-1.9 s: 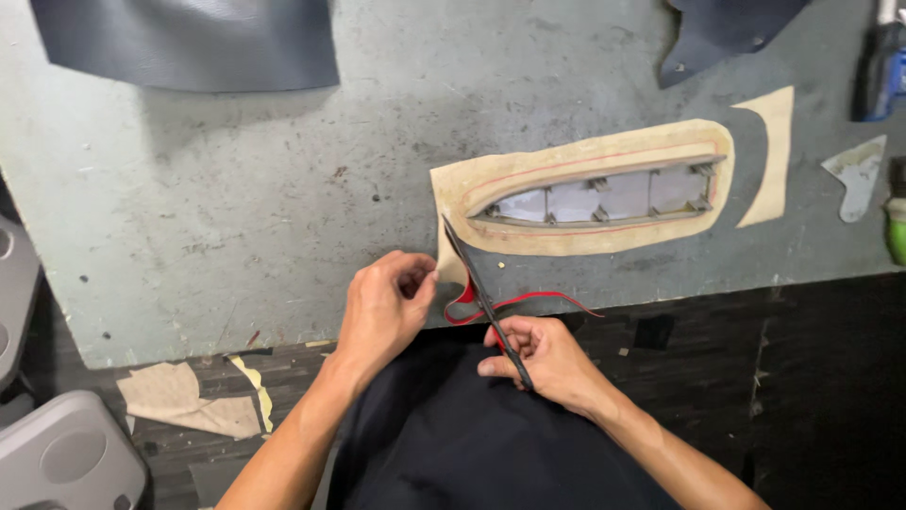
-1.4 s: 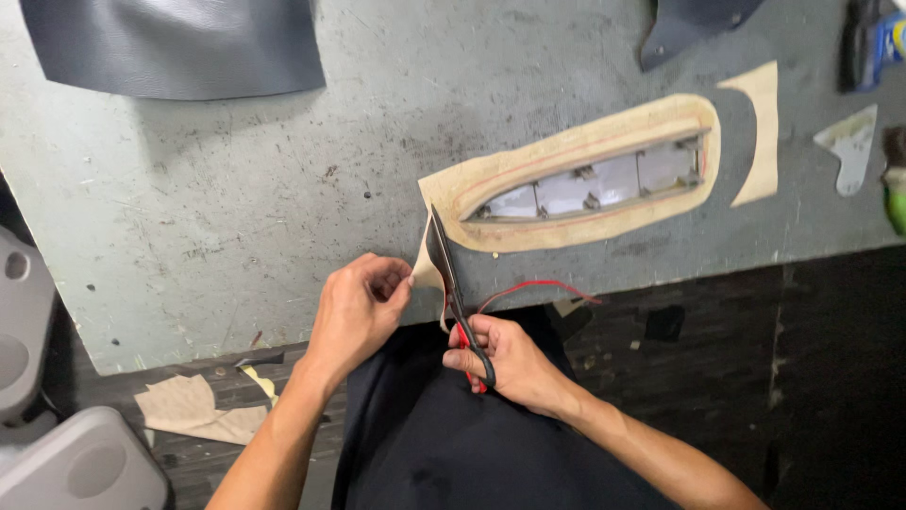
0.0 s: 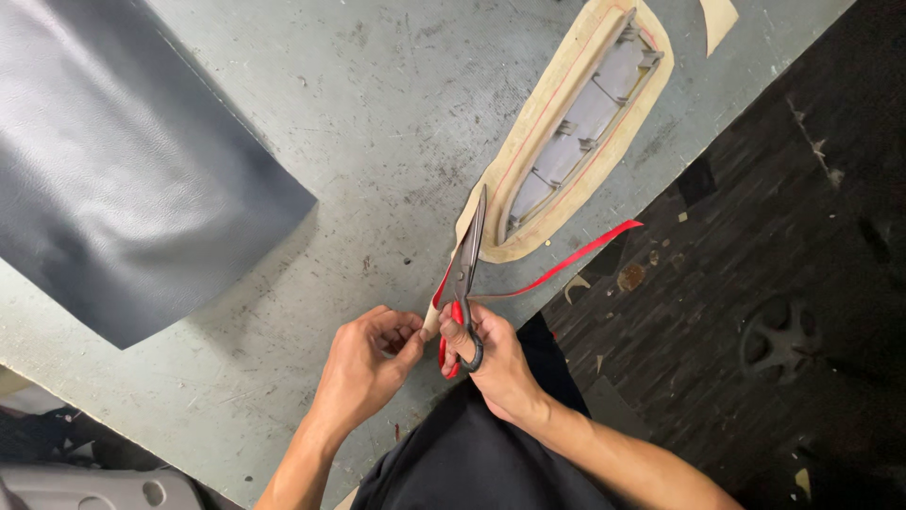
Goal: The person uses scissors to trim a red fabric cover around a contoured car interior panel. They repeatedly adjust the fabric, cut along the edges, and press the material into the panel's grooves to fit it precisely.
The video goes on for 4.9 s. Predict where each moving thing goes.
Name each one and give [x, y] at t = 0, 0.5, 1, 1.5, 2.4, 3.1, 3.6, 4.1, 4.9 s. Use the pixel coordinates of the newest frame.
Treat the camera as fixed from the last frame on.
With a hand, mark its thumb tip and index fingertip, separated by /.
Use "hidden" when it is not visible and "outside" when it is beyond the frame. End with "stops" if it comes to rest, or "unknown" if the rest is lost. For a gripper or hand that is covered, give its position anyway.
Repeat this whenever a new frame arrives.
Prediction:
scissors with red and black handles: [464, 276] [475, 252] [480, 248] [622, 249] outside stops
contoured car panel with beige-backed red fabric cover: [573, 130] [573, 130] [573, 130] [573, 130] [547, 188] [527, 190] [493, 202] [485, 199] [494, 183]
long thin red and beige fabric strip: [430, 323] [443, 321] [434, 330] [171, 465] hidden hidden hidden hidden hidden
left hand: [419, 338]/[420, 325] [429, 335]/[426, 330] [397, 354]/[394, 345] [366, 385]/[351, 367] [470, 291]/[452, 289] [421, 271]/[414, 266] [616, 188]/[609, 147] [630, 188]/[627, 119] [620, 187]/[618, 121]
right hand: [443, 319]/[436, 322] [452, 293]/[447, 302] [460, 293]/[460, 293] [595, 324]/[613, 278] [756, 13]/outside [655, 83]/[644, 53] [662, 108]/[659, 53] [661, 105]/[656, 55] [641, 124]/[655, 76]

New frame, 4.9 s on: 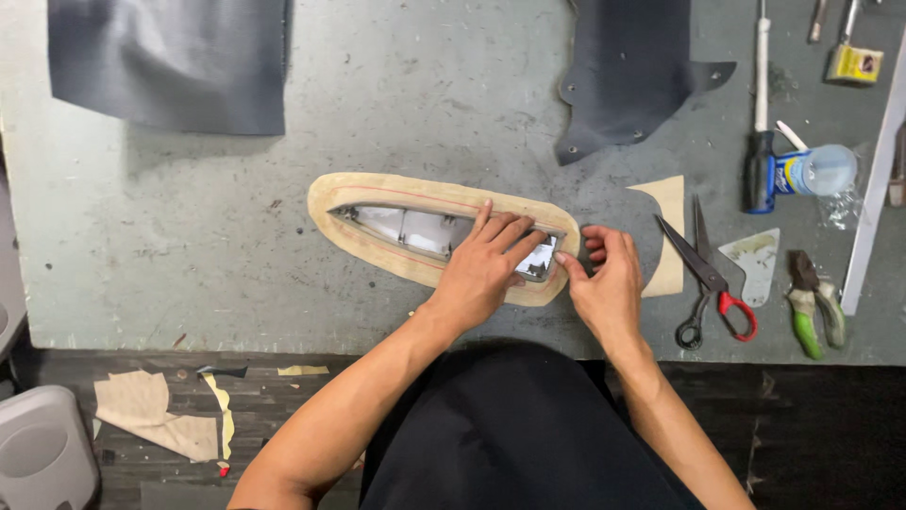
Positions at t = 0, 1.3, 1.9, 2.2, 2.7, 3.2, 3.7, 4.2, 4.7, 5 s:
right hand: [558, 257]/[585, 234] [574, 256]/[576, 256] [575, 249]/[574, 247] [576, 251]/[573, 251] [575, 253]/[570, 250] stops

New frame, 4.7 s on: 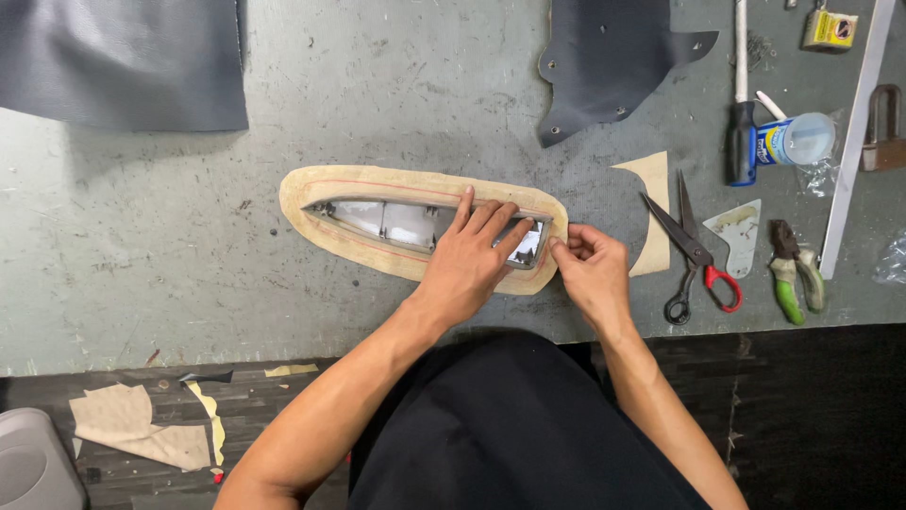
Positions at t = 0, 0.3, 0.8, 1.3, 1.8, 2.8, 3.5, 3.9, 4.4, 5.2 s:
right hand: [552, 239]/[552, 230] [554, 241]/[551, 230] [555, 239]/[554, 232] [557, 241]/[558, 235] [558, 241]/[557, 235] [574, 232]/[565, 226] [550, 233]/[557, 234] [556, 228]/[557, 234] [562, 230]/[560, 229] [562, 224]/[560, 219]

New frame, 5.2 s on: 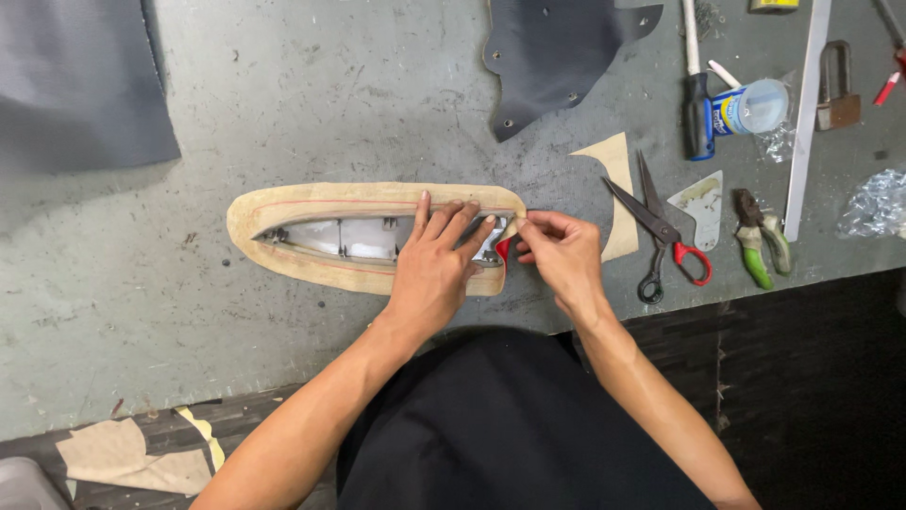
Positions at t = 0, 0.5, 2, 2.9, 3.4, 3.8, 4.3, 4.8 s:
left hand: [473, 273]/[491, 219] [473, 274]/[490, 220] [474, 266]/[483, 229] [469, 266]/[478, 245] [207, 226]/[174, 200] [237, 223]/[218, 212] [234, 220]/[227, 218] [229, 224]/[223, 225]
right hand: [518, 220]/[517, 216] [527, 221]/[521, 218] [541, 269]/[515, 221] [532, 283]/[507, 243] [524, 228]/[530, 193] [371, 279]/[347, 217] [364, 277]/[343, 216] [364, 271]/[348, 209]

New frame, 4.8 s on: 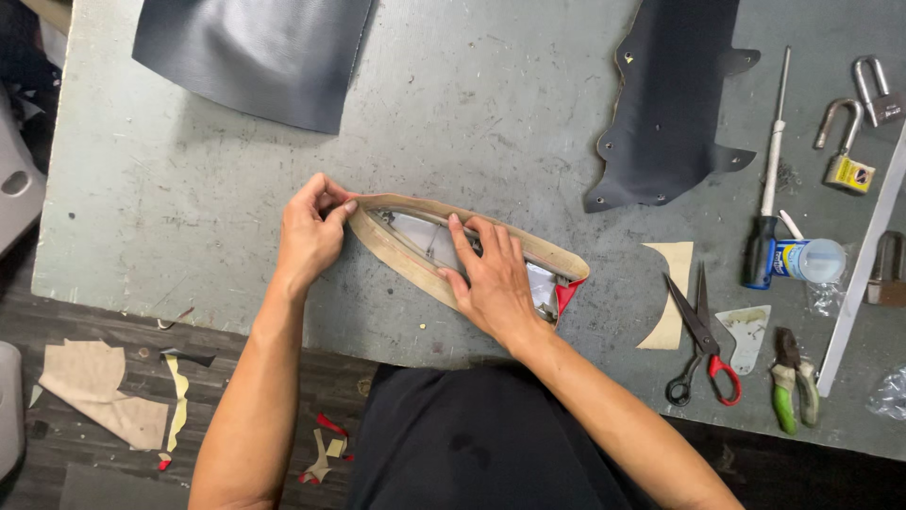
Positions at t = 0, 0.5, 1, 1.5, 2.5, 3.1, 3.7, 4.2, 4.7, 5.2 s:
contoured car panel with beige-backed red fabric cover: [464, 264] [462, 229] [501, 191] [503, 191] [514, 183] [511, 178] [511, 178] stops
left hand: [351, 202]/[346, 201] [364, 271]/[352, 240] [509, 299]/[495, 302] [524, 298]/[509, 305] [515, 295]/[531, 292] [502, 292]/[521, 293] [504, 290]/[524, 294] [514, 296]/[528, 295] [499, 277]/[529, 267] [497, 277]/[528, 266]
right hand: [444, 275]/[454, 218] [470, 259]/[428, 213] [558, 284]/[573, 254] [539, 329]/[545, 300] [535, 322]/[538, 311] [531, 327]/[536, 315] [532, 329]/[537, 319] [531, 330]/[534, 316] [531, 332]/[534, 317] [534, 329]/[541, 315]

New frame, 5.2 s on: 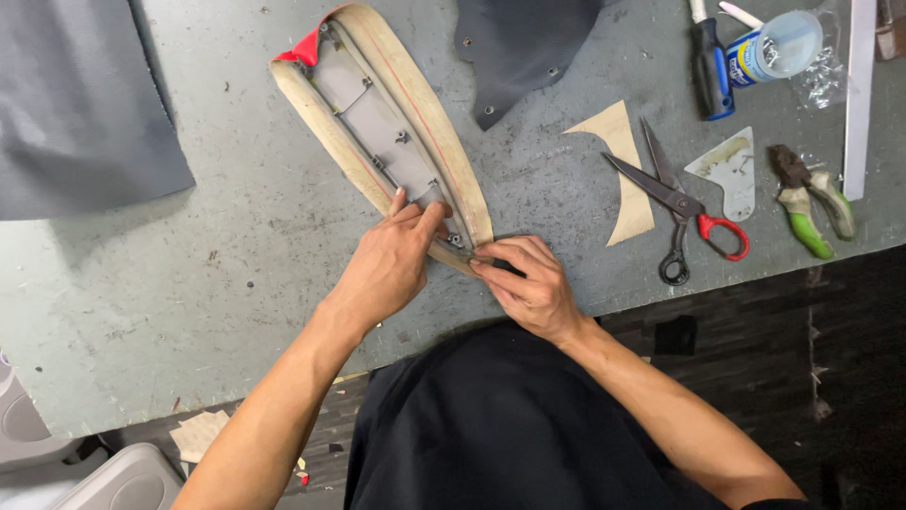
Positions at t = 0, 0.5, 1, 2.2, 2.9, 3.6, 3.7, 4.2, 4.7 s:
left hand: [415, 246]/[439, 221] [450, 283]/[463, 252] [442, 275]/[454, 258] [450, 271]/[463, 257] [440, 263]/[461, 255] [433, 262]/[459, 255] [430, 267]/[458, 255] [435, 267]/[458, 258] [432, 271]/[456, 265]
right hand: [483, 279]/[477, 266] [484, 275]/[479, 263] [489, 282]/[497, 241] [479, 263]/[472, 287] [478, 273]/[470, 284] [482, 271]/[472, 283] [481, 270]/[473, 282] [474, 264]/[471, 268] [485, 268]/[482, 269]

